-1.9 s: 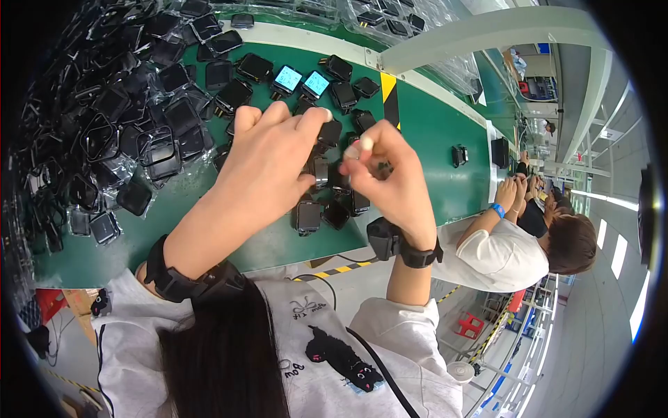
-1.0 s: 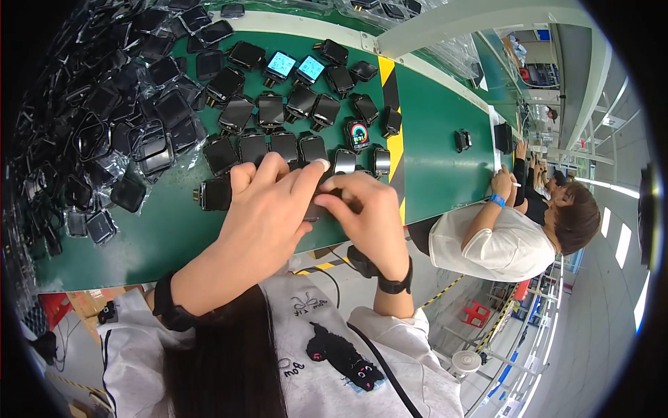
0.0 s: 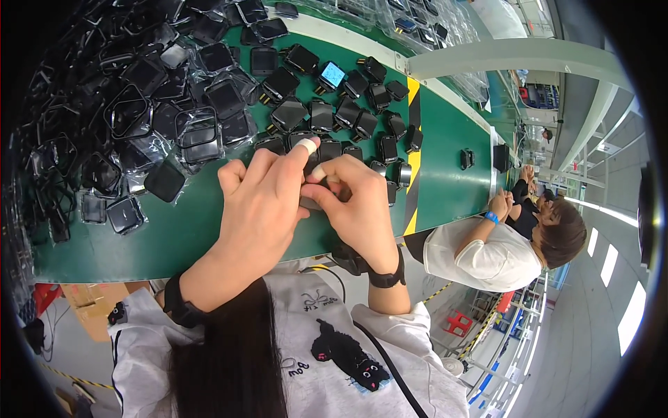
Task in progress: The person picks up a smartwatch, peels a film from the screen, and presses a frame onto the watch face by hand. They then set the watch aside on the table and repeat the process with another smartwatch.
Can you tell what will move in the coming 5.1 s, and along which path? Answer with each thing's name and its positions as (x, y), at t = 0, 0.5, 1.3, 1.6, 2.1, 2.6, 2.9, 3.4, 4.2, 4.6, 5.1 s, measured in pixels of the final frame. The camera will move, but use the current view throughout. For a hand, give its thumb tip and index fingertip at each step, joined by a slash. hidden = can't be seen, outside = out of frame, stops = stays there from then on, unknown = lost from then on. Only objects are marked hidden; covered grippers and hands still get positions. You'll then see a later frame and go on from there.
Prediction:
left hand: (302, 208)/(312, 142) (296, 198)/(315, 134) (317, 125)/(336, 71) (312, 116)/(330, 66) (277, 128)/(305, 50) (252, 146)/(265, 78) (233, 179)/(243, 135) (209, 165)/(218, 154) (304, 101)/(327, 97) (306, 59)/(336, 46) (319, 86)/(343, 56)
right hand: (309, 187)/(315, 176) (339, 152)/(344, 144) (349, 100)/(357, 96) (331, 108)/(339, 102) (312, 114)/(321, 114) (376, 207)/(381, 197) (324, 254)/(332, 242) (342, 224)/(338, 219) (319, 227)/(315, 225) (425, 242)/(420, 237) (334, 75)/(339, 72)

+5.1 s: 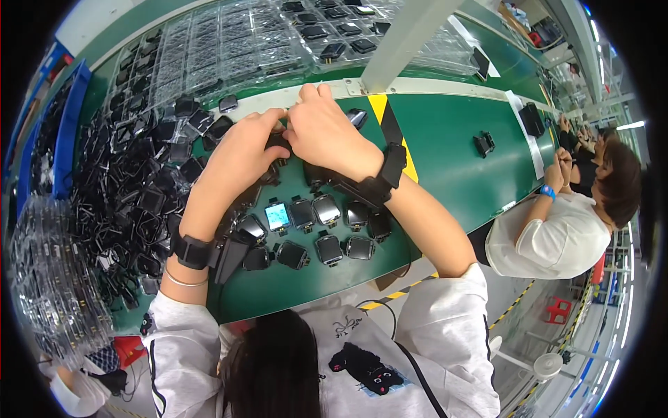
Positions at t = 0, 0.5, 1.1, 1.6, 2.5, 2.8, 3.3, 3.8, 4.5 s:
black smartwatch body: (257, 258) (257, 258) (257, 258) (257, 258) hidden hidden (167, 246) (163, 243) (154, 226)
left hand: (282, 151)/(287, 116) (281, 150)/(279, 107) (266, 160)/(262, 119) (244, 182)/(246, 160) (264, 268)/(264, 244) (240, 284)/(239, 265) (165, 249)/(159, 221) (164, 259)/(161, 223) (144, 234)/(145, 206)
right hand: (295, 133)/(300, 127) (286, 134)/(290, 128) (440, 296)/(444, 289) (389, 251)/(388, 255) (284, 271)/(268, 248) (219, 225)/(201, 206) (178, 232)/(158, 228) (195, 243)/(180, 211) (218, 245)/(198, 233)

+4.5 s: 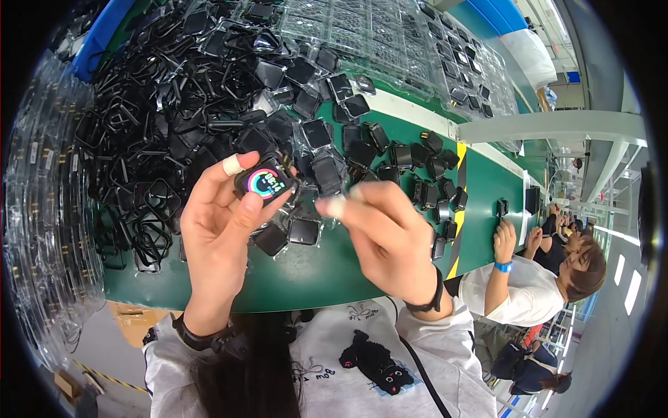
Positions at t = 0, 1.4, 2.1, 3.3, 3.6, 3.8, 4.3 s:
black smartwatch body: (265, 184) (335, 236) (342, 268) (325, 257) stops
black smartwatch body: hidden hidden hidden (198, 199) (263, 211) (282, 219) (204, 193)
black watch face frame: hidden (339, 238) (342, 267) (325, 257) stops
left hand: (258, 192)/(254, 150) (331, 261)/(346, 206) (331, 268)/(326, 258) (190, 215)/(185, 179) (245, 234)/(238, 184) (272, 242)/(262, 192) (207, 212)/(186, 174)
right hand: (341, 233)/(335, 217) (356, 241)/(364, 220) (340, 275)/(355, 254) (281, 185)/(269, 168) (288, 225)/(283, 220) (299, 223)/(291, 214) (274, 148)/(264, 131)

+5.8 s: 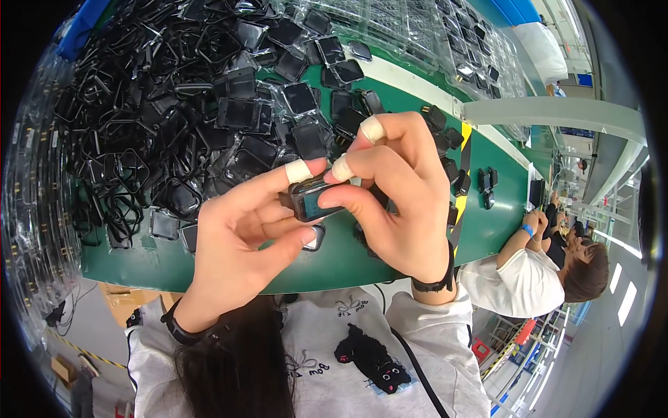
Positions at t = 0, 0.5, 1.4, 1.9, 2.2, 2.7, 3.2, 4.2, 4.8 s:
black smartwatch body: (316, 199) (308, 197) (309, 207) (310, 229) (310, 242) (309, 240) (261, 246) (269, 247) (269, 247)
black smartwatch body: hidden hidden (355, 155) (355, 155) (355, 155) (355, 155) (360, 155) (203, 168) (277, 190)
black watch face frame: (318, 200) (308, 198) (309, 207) (310, 229) (310, 242) (309, 240) (261, 246) (269, 247) (269, 247)
left hand: (306, 229)/(315, 162) (303, 221)/(299, 158) (296, 214)/(300, 181) (298, 226)/(297, 213) (314, 260)/(280, 233) (316, 271)/(276, 241) (264, 251)/(258, 227) (190, 174)/(201, 138) (268, 216)/(273, 165)
right hand: (323, 193)/(339, 171) (320, 216)/(324, 168) (317, 217)/(327, 191) (314, 232)/(316, 222) (324, 247)/(323, 227) (327, 243)/(325, 239) (358, 171)/(369, 130) (289, 171)/(295, 157) (301, 196)/(300, 174)

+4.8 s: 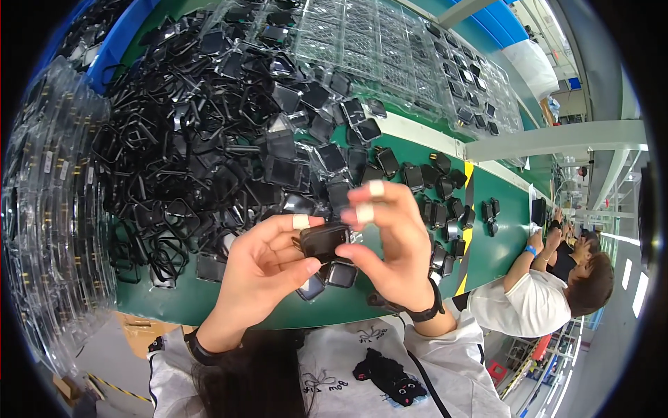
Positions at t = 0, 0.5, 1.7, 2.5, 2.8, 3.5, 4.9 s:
black smartwatch body: (325, 241) (322, 244) (292, 248) (347, 240) (341, 237) (366, 250) (381, 266)
black watch face frame: hidden (340, 193) (344, 194) (369, 266) (363, 258) (368, 252) (382, 267)
left hand: (314, 262)/(316, 219) (314, 266)/(316, 221) (316, 272)/(304, 210) (344, 264)/(332, 212) (341, 261)/(325, 209) (360, 274)/(359, 225) (369, 271)/(359, 241)
right hand: (342, 245)/(344, 229) (338, 244)/(337, 224) (355, 196)/(350, 172) (378, 255)/(389, 243) (378, 270)/(379, 265) (382, 254)/(390, 231) (375, 288)/(396, 260)

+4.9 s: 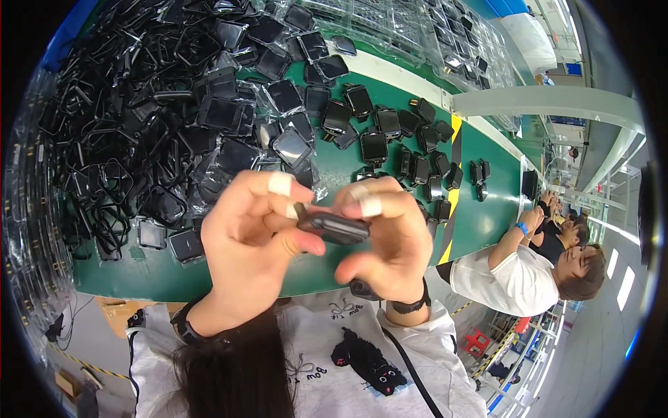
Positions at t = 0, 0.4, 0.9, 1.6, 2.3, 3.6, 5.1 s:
black smartwatch body: (336, 227) (336, 240) hidden hidden (315, 227) (315, 227) hidden
black smartwatch body: (336, 117) (336, 117) (336, 117) (306, 189) (119, 161) (217, 167) (268, 159)
black watch face frame: (337, 228) (336, 241) hidden hidden (315, 227) (315, 227) hidden
black watch face frame: hidden hidden hidden hidden hidden (268, 144) (289, 206)
left hand: (320, 233)/(305, 193) (319, 234)/(286, 193) (321, 233)/(326, 215) (282, 214)/(288, 171) (111, 180)/(104, 146) (213, 187)/(208, 133) (264, 201)/(245, 125)
right hand: (329, 255)/(356, 219) (333, 254)/(349, 225) (333, 242)/(340, 225) (326, 191)/(308, 149) (214, 162)/(203, 153) (278, 144)/(275, 110) (303, 230)/(304, 217)

